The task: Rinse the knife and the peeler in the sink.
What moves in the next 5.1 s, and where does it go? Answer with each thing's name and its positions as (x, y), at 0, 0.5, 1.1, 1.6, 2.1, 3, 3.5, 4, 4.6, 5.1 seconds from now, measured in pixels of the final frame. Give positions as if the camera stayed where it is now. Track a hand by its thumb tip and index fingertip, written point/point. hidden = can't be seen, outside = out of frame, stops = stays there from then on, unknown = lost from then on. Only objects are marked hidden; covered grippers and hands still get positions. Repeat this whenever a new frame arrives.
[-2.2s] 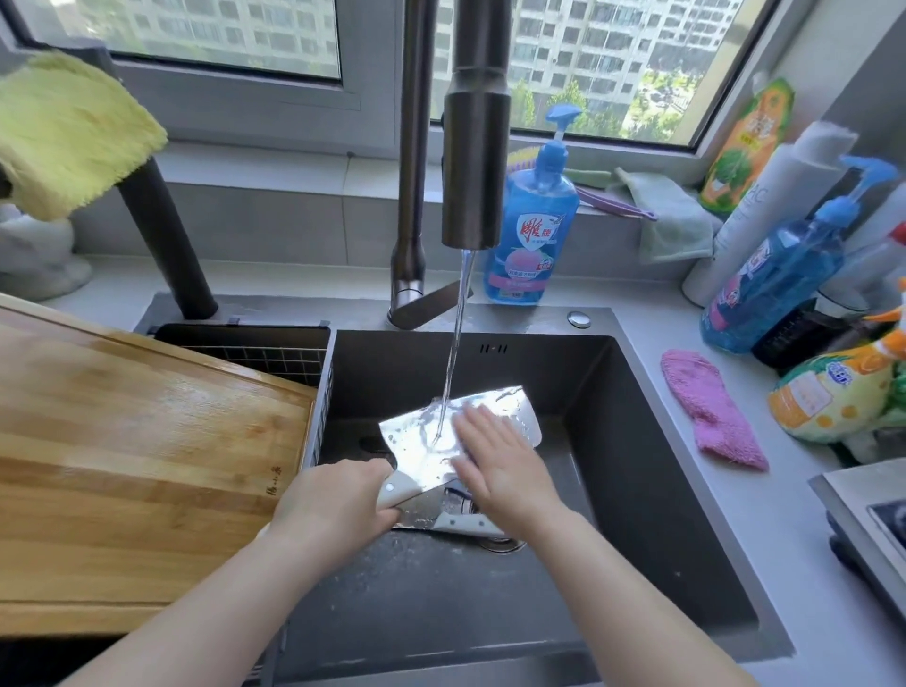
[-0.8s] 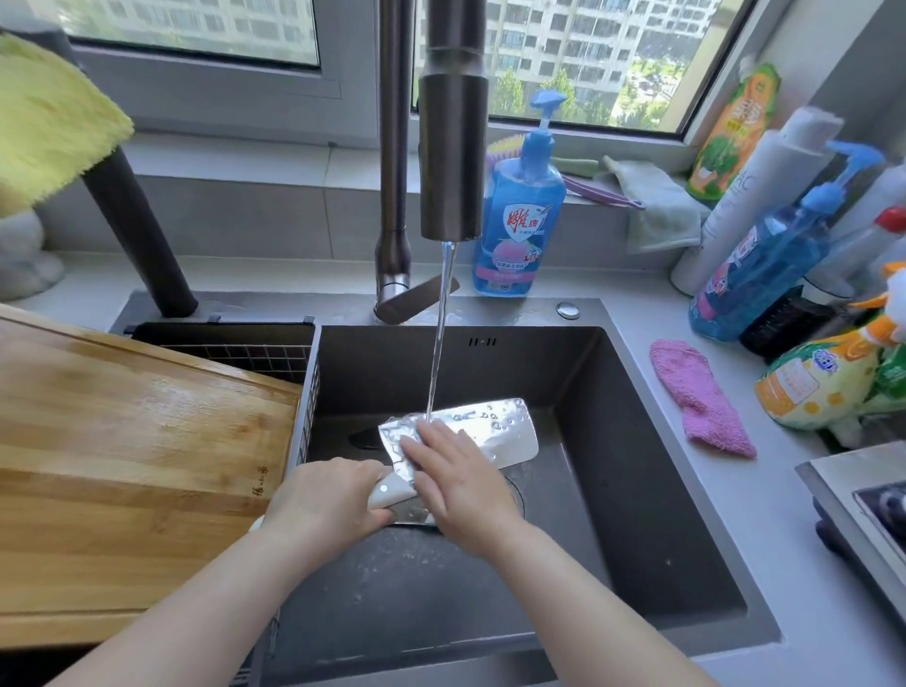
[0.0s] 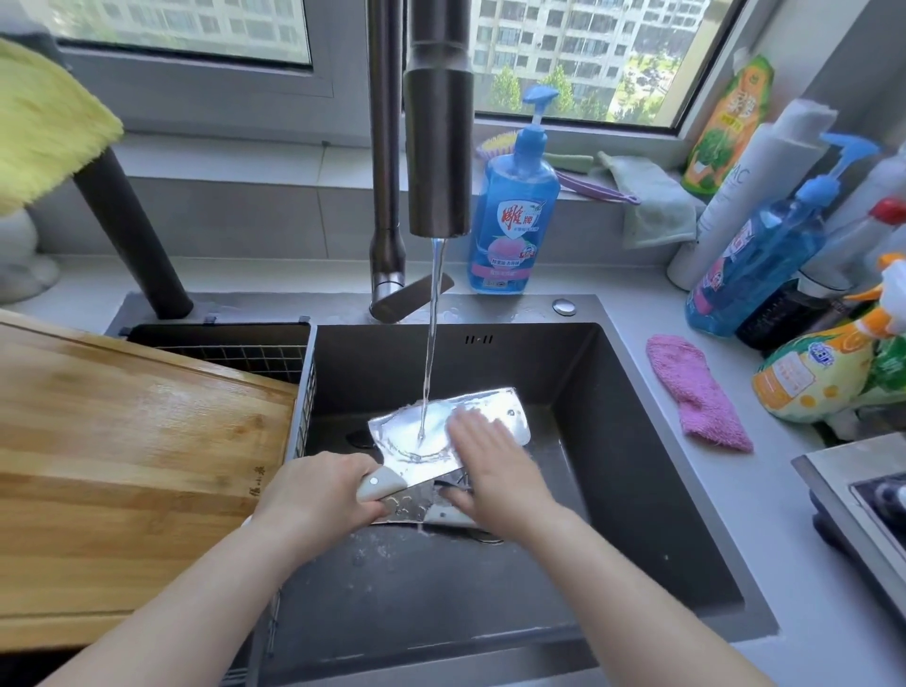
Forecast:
large white-handled cleaver: (429, 442) (428, 445) (459, 417) (546, 387) (520, 402) (523, 406) (503, 391) (507, 409) (487, 390) (480, 390)
left hand: (398, 481)/(391, 460) (394, 482)/(394, 455) (433, 461)/(424, 439) (440, 391)/(431, 423) (454, 454)/(444, 408) (435, 454)/(412, 419) (465, 447)/(459, 469) (471, 470)/(462, 465) (436, 387)/(451, 433) (440, 400)/(449, 442)
right hand: (433, 471)/(443, 412) (456, 485)/(468, 407) (468, 452)/(452, 459) (499, 388)/(485, 390) (481, 398)/(462, 403) (476, 412)/(461, 415) (474, 404)/(463, 410) (441, 416)/(437, 411) (434, 395)/(426, 393) (427, 394)/(409, 407)

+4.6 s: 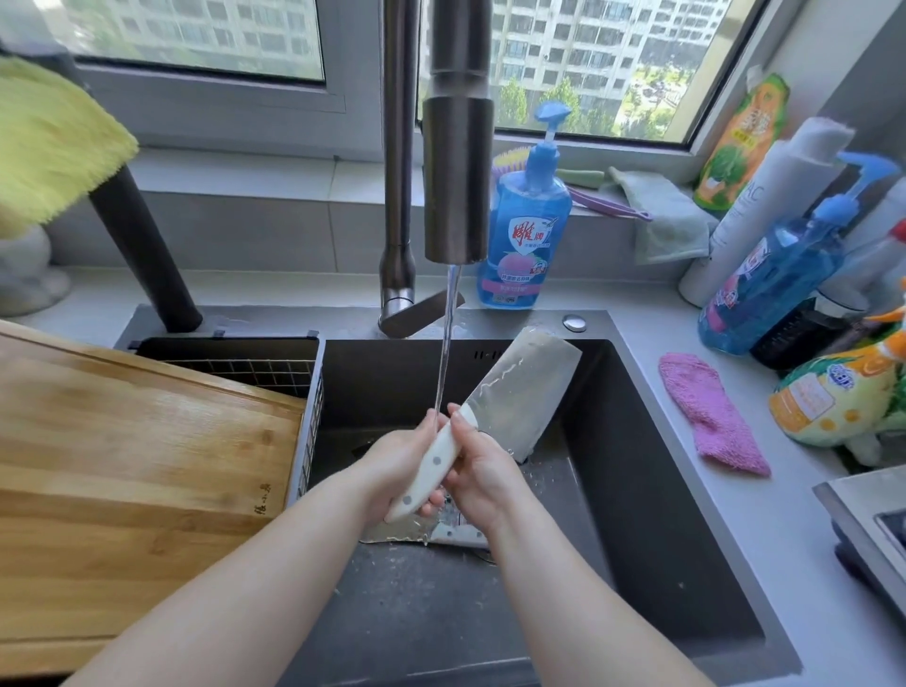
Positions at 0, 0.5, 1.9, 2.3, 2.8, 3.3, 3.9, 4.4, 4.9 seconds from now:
large white-handled cleaver: (498, 411) (491, 410) (446, 419) (430, 468) (369, 478) (205, 468) (251, 470) (256, 487) (281, 486)
left hand: (446, 407)/(461, 454) (450, 420)/(458, 464) (384, 501)/(392, 507) (377, 520)/(378, 473) (308, 613)/(282, 637) (97, 590)/(92, 595) (193, 535)/(173, 528) (219, 565)/(190, 581) (270, 560)/(247, 565)
right hand: (443, 415)/(435, 413) (437, 414)/(417, 425) (402, 431)/(409, 375) (442, 419)/(456, 424) (402, 475)/(416, 422) (291, 484)/(277, 483) (287, 504)/(249, 525) (293, 527)/(256, 555) (310, 528)/(287, 548)

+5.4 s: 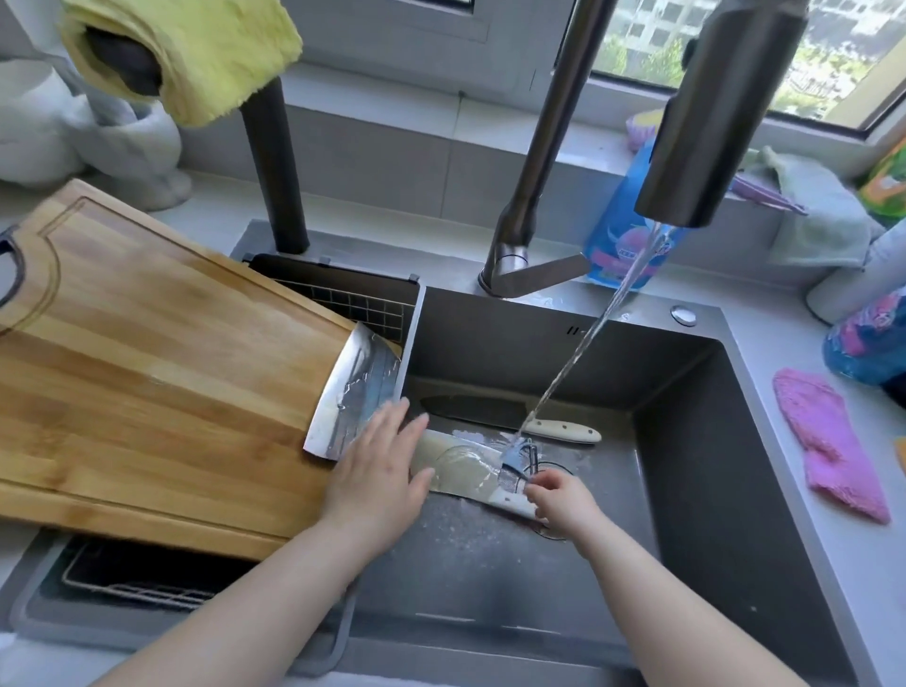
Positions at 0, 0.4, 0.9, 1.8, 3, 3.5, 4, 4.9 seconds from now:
rounded white-handled cleaver: (474, 475) (473, 476) (487, 475) (530, 451) (511, 422) (517, 424) (581, 440) (526, 420)
left hand: (432, 446)/(425, 388) (423, 507)/(423, 435) (427, 445)/(425, 388) (546, 513)/(576, 431) (585, 492)/(567, 412) (541, 467)/(520, 443) (564, 541)/(556, 541) (505, 518)/(478, 527)
right hand: (526, 486)/(519, 489) (528, 502)/(525, 481) (538, 507)/(537, 500) (605, 526)/(632, 546) (582, 491)/(583, 489) (583, 497)/(582, 482) (579, 523)/(581, 524) (525, 452)/(530, 437)

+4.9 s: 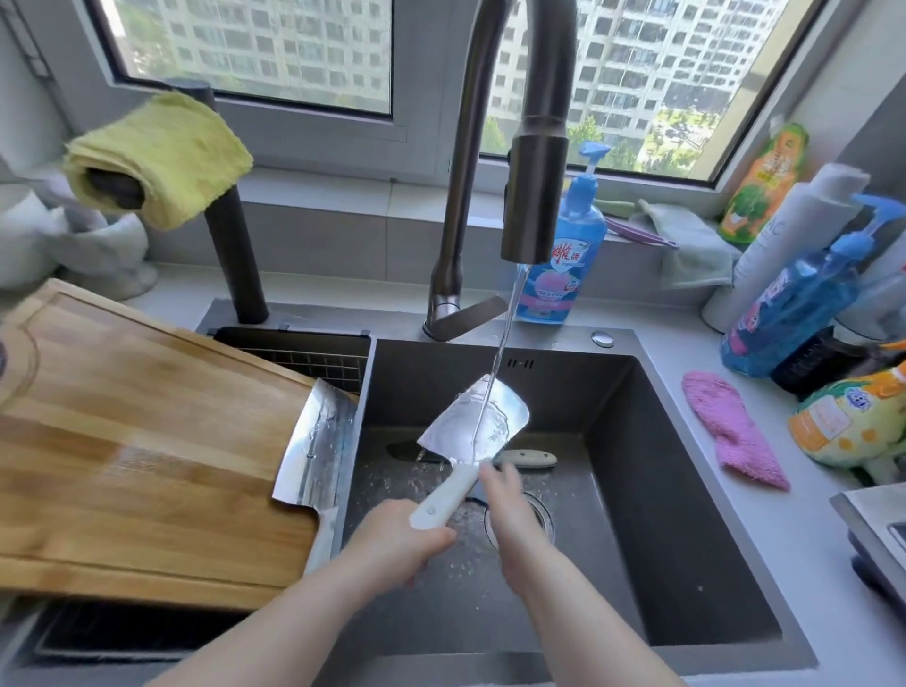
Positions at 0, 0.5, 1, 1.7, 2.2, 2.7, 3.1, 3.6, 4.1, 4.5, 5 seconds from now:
rounded white-handled cleaver: (470, 439) (460, 441) (470, 435) (487, 442) (520, 438) (560, 414) (560, 423) (558, 434) (549, 422) (549, 411) (556, 398)
left hand: (457, 526)/(433, 535) (425, 527)/(405, 522) (431, 514)/(414, 511) (441, 519)/(421, 513) (467, 502)/(441, 505) (490, 437)/(500, 376) (483, 466)/(492, 426) (437, 458)/(451, 413) (475, 468)/(471, 452) (468, 417)/(468, 461) (494, 425)/(486, 439)
right hand: (470, 466)/(478, 456) (465, 435)/(472, 434) (444, 450)/(426, 433) (484, 465)/(486, 450) (483, 448)/(461, 453) (507, 407)/(492, 416) (511, 408)/(495, 417) (506, 424)/(492, 432) (491, 426)/(478, 438) (496, 419)/(487, 426) (511, 405)/(497, 418)

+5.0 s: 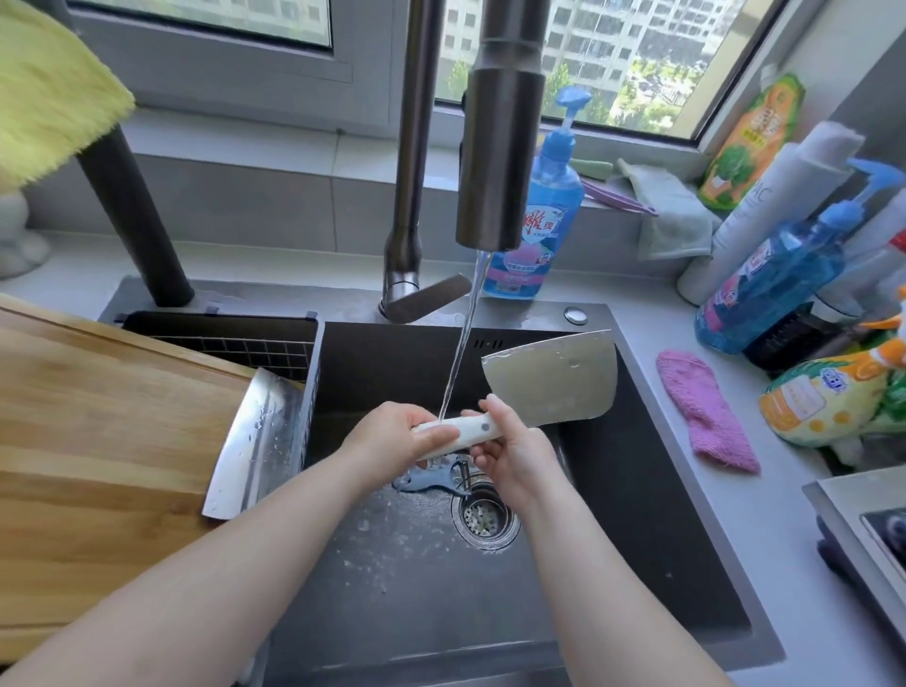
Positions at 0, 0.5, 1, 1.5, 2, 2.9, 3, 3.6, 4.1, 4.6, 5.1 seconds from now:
rounded white-handled cleaver: (527, 394) (492, 388) (481, 384) (501, 397) (488, 397) (465, 415) (458, 412) (314, 397) (218, 457) (269, 439) (270, 438)
left hand: (457, 425)/(448, 443) (460, 465)/(444, 453) (437, 423)/(457, 461) (463, 469)/(465, 475) (439, 467)/(430, 426) (417, 480)/(405, 442) (420, 479)/(404, 476) (311, 525)/(300, 538) (200, 571)/(163, 574) (255, 522)/(229, 524) (265, 477)/(252, 478)
right hand: (476, 400)/(461, 416) (449, 419)/(460, 424) (454, 420)/(453, 418) (442, 436)/(433, 418) (422, 410)/(411, 421) (404, 439)/(396, 453) (402, 445)/(390, 459) (291, 473)/(294, 460) (278, 480)/(256, 454) (285, 476)/(284, 443) (381, 494)/(361, 492)

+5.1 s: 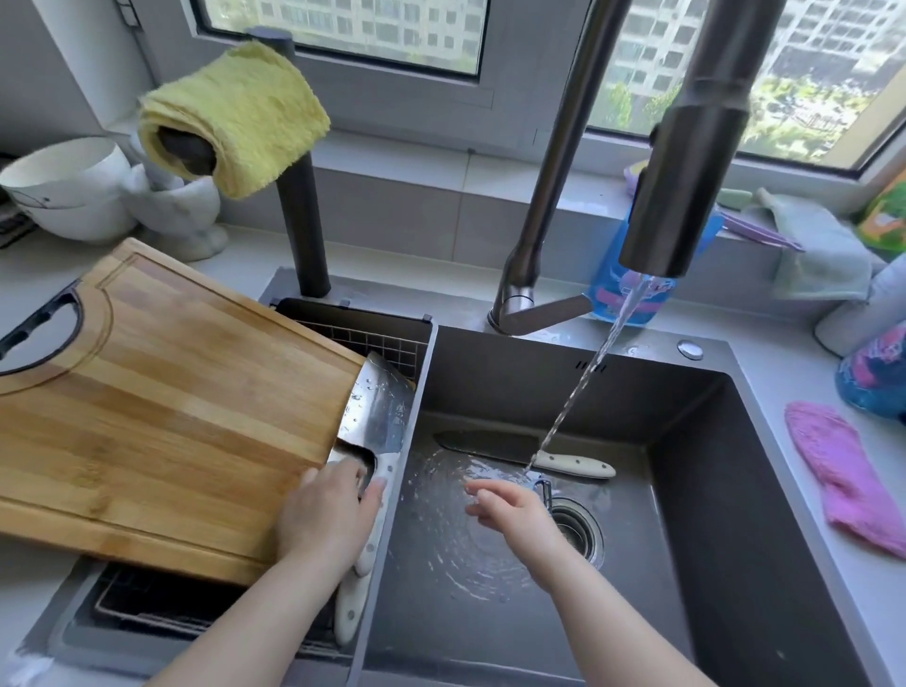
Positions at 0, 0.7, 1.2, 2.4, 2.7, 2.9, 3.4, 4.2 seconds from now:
left hand: (382, 460)/(367, 458) (454, 468)/(452, 410) (448, 497)/(447, 449) (515, 500)/(524, 421) (487, 472)/(491, 395) (545, 523)/(570, 444) (531, 517)/(548, 439) (519, 513)/(534, 470)
right hand: (477, 497)/(459, 491) (577, 482)/(571, 458) (563, 461)/(558, 450) (603, 544)/(624, 545) (604, 539)/(616, 537) (597, 534)/(612, 532) (600, 529)/(606, 529) (556, 525)/(574, 497)

